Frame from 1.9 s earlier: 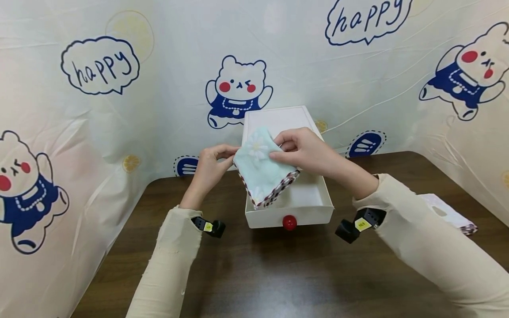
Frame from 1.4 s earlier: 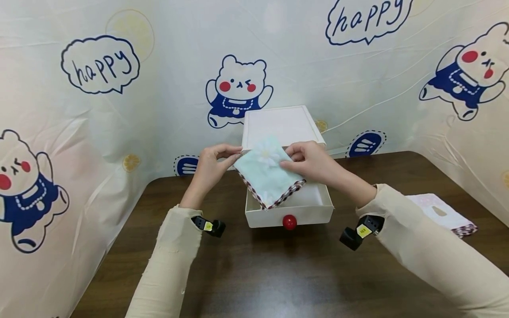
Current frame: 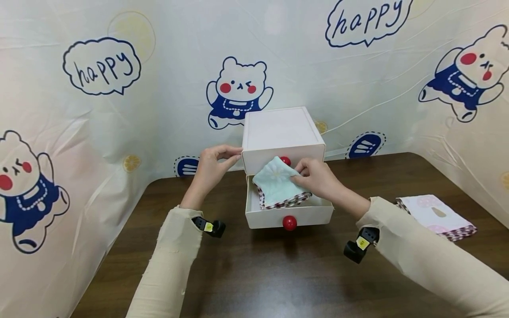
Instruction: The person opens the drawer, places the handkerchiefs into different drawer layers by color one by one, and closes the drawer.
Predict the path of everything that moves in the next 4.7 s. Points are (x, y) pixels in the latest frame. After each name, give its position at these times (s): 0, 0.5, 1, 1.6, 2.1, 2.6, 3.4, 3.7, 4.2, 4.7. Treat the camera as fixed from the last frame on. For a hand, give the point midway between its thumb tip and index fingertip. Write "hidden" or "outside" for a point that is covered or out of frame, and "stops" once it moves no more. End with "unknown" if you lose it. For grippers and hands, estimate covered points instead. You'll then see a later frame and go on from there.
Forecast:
light blue daisy handkerchief: (279, 184) (276, 182) (277, 187) (283, 190) (282, 191) (283, 192) (286, 193) stops
right hand: (286, 177) (285, 178) (286, 186) (292, 189) (293, 197) (295, 193) (298, 190) (301, 188) (310, 184) (321, 188)

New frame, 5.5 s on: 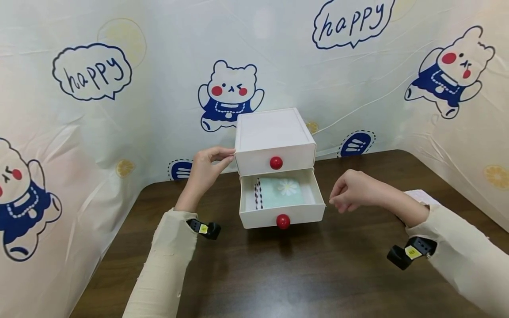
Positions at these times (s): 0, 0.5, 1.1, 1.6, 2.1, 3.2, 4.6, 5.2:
white drawer with red knob: (282, 216) (282, 216) (282, 216) (282, 216) (282, 216) (281, 207) (278, 191) (278, 186)
right hand: (324, 203) (322, 217) (310, 227) (297, 233) (285, 235) (279, 223) (277, 203) (275, 198)

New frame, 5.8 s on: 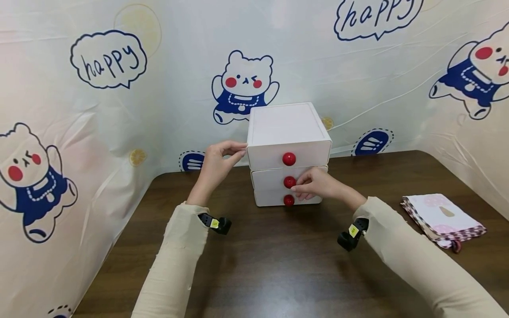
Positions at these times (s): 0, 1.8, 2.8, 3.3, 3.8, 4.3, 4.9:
right hand: (287, 191) (288, 198) (288, 204) (285, 205) stops

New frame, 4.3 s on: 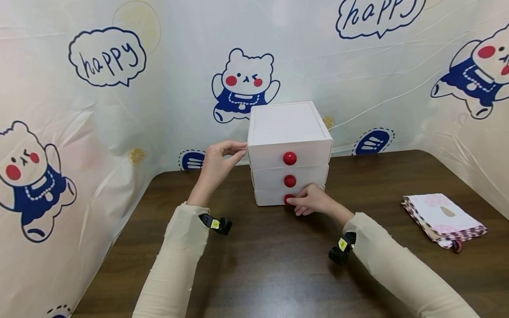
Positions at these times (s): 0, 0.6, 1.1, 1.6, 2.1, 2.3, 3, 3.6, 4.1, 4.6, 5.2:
white drawer with red knob: (289, 197) (289, 199) (289, 204) (291, 210) (291, 216) (291, 219) (291, 219) (291, 219) (292, 225) (293, 230) (294, 235)
right hand: (284, 205) (283, 206) (285, 213) (286, 219) (287, 226) (287, 228) (286, 231) (286, 232) (288, 238) (290, 244) (291, 250)

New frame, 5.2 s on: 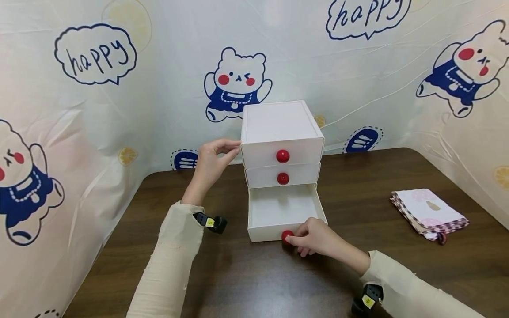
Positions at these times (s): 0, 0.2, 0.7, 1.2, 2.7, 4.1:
right hand: (285, 246) (285, 246) (289, 247) (300, 238) (348, 211) (407, 201)

